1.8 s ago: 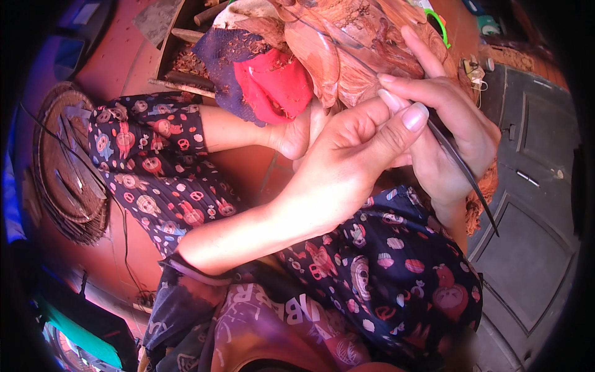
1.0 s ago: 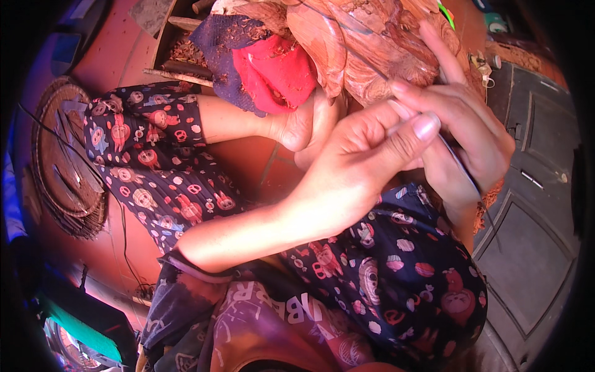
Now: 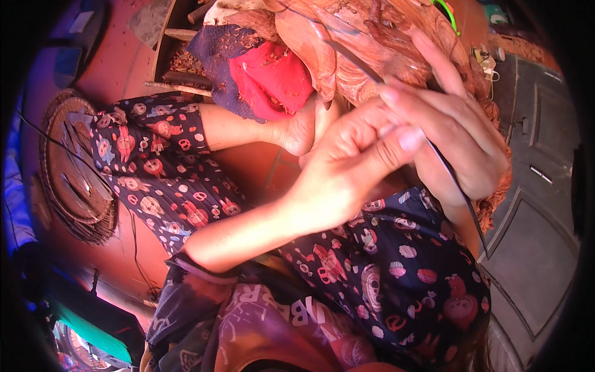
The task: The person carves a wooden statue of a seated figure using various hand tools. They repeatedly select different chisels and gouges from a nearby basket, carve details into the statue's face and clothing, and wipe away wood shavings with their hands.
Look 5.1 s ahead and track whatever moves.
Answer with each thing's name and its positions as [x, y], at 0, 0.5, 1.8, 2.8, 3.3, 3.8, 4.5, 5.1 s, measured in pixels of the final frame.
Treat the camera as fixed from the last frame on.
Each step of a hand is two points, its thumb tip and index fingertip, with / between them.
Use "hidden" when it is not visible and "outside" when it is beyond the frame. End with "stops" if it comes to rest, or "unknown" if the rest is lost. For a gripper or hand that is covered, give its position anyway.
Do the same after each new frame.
slim steel scraper blade: [418, 128] [414, 160] [419, 174] [401, 197] [78, 197] [74, 189] stops
red and navy cloth: [251, 74] [251, 74] [251, 74] [251, 74] [251, 74] [251, 74] [274, 69] [266, 79]
left hand: [407, 146]/[434, 136] [396, 150]/[422, 135] [414, 184]/[434, 176] [359, 209]/[363, 186] [98, 197]/[95, 199] [140, 50]/[142, 46] [298, 76]/[251, 34] outside
right hand: [405, 120]/[392, 92] [395, 132]/[391, 106] [416, 158]/[409, 132] [404, 200]/[409, 176] [384, 175]/[378, 162] [378, 173]/[371, 162] [374, 175]/[366, 162] [344, 176]/[339, 159]

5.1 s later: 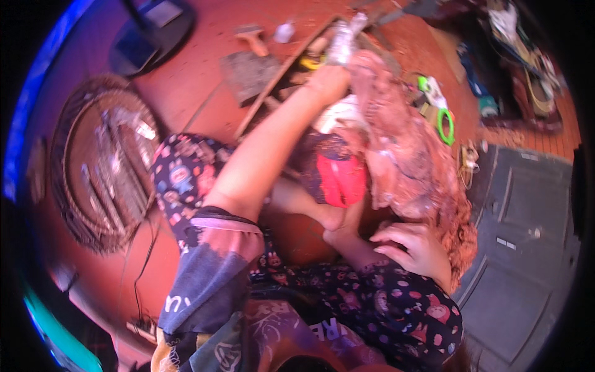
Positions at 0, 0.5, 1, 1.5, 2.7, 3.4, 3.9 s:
small gray sandpaper piece: hidden hidden [357, 228] [365, 185] [375, 145] [379, 185] [383, 179]
left hand: [351, 86]/[348, 83] [316, 60]/[311, 52] [368, 241]/[371, 207] [375, 199]/[379, 183] [389, 156]/[380, 148] [394, 189]/[390, 177] [394, 182]/[386, 172]
right hand: [381, 252]/[379, 242] [382, 268]/[384, 258] [383, 271]/[383, 261] [387, 275]/[392, 264] stops

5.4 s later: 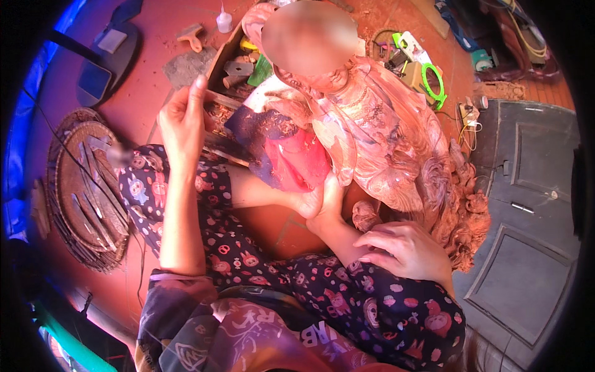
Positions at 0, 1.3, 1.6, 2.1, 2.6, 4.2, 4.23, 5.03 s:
narrow steel carving blade: hidden hidden [86, 191] [86, 191] hidden hidden hidden [279, 162]
left hand: [206, 81]/[212, 98] [315, 149]/[309, 148] [144, 128]/[150, 124] [94, 219]/[93, 217] [96, 174]/[96, 175] [342, 169]/[333, 135] [344, 165]/[334, 132] [339, 145]/[334, 135]
right hand: [364, 261]/[361, 247] [365, 254]/[358, 239] [373, 244]/[364, 230] [366, 245]/[359, 236] [355, 249]/[348, 237] [233, 225]/[254, 205] [233, 221]/[255, 200] [247, 209]/[282, 192]

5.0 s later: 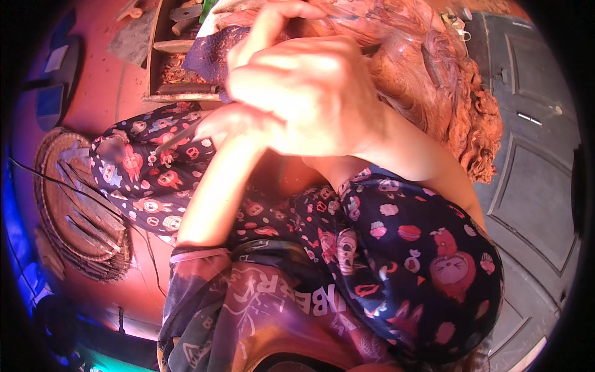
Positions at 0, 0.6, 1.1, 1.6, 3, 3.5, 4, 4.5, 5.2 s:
narrow steel carving blade: [260, 98] [266, 105] [283, 115] [272, 78] [292, 82] [291, 95] [293, 93] [134, 47] hidden
left hand: [317, 33]/[309, 27] [305, 36]/[307, 19] [303, 42]/[320, 17] [330, 32]/[332, 1] [313, 42]/[315, 9] [302, 52]/[309, 19] [306, 39]/[308, 14] [126, 98]/[128, 98] [89, 206]/[87, 209]
right hand: [216, 132]/[258, 101] [234, 156]/[257, 114] [236, 163]/[274, 122] [224, 111]/[262, 83] [239, 130]/[273, 96] [242, 145]/[268, 113] [248, 136]/[275, 103] [265, 137]/[238, 83] [280, 118]/[256, 111]

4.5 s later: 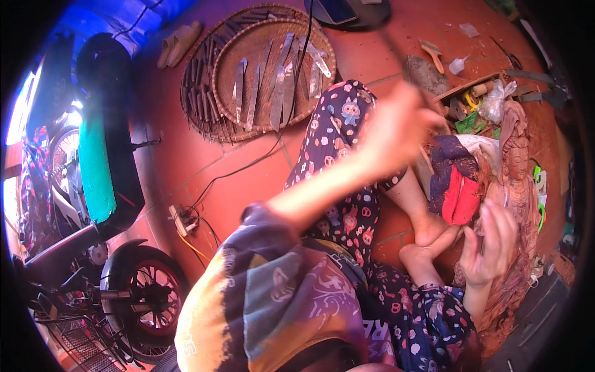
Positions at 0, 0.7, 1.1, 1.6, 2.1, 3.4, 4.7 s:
wide steel scraper blade: [277, 98] [277, 98] [277, 98] [243, 67] [488, 222] [463, 203] [442, 221]
left hand: [423, 118]/[421, 119] [257, 85]/[251, 83] [262, 83]/[262, 81] [237, 74]/[235, 78] [480, 226]/[487, 217] [497, 212]/[500, 193] [490, 204]/[499, 202]
right hand: [469, 226]/[486, 204] [452, 221]/[453, 208] [449, 226]/[450, 214] [429, 226]/[434, 216] [451, 206]/[463, 201] [440, 201]/[466, 206] [437, 217]/[452, 220]

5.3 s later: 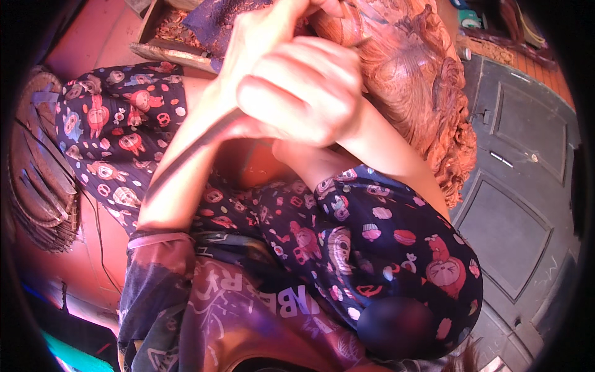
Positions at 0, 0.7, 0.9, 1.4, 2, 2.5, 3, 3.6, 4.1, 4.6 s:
wide steel scraper blade: [251, 105] [253, 110] [252, 98] [242, 104] [238, 65] [253, 66] [234, 76] [229, 65] [244, 66] [241, 28]
left hand: [302, 5]/[316, 11] [320, 29]/[334, 14] [312, 28]/[325, 10] [332, 31]/[336, 9] [348, 25]/[340, 3] [337, 19]/[329, 9] [324, 27]/[324, 15] [315, 14]/[322, 7] [316, 8]/outside [319, 14]/outside
right hand: [224, 127]/[250, 94] [242, 105]/[255, 101] [244, 96]/[249, 95] [230, 108]/[241, 98] [197, 110]/[250, 63] [212, 113]/[262, 71] [200, 127]/[236, 69] [186, 129]/[231, 70] [203, 118]/[249, 72] [179, 68]/[265, 39]

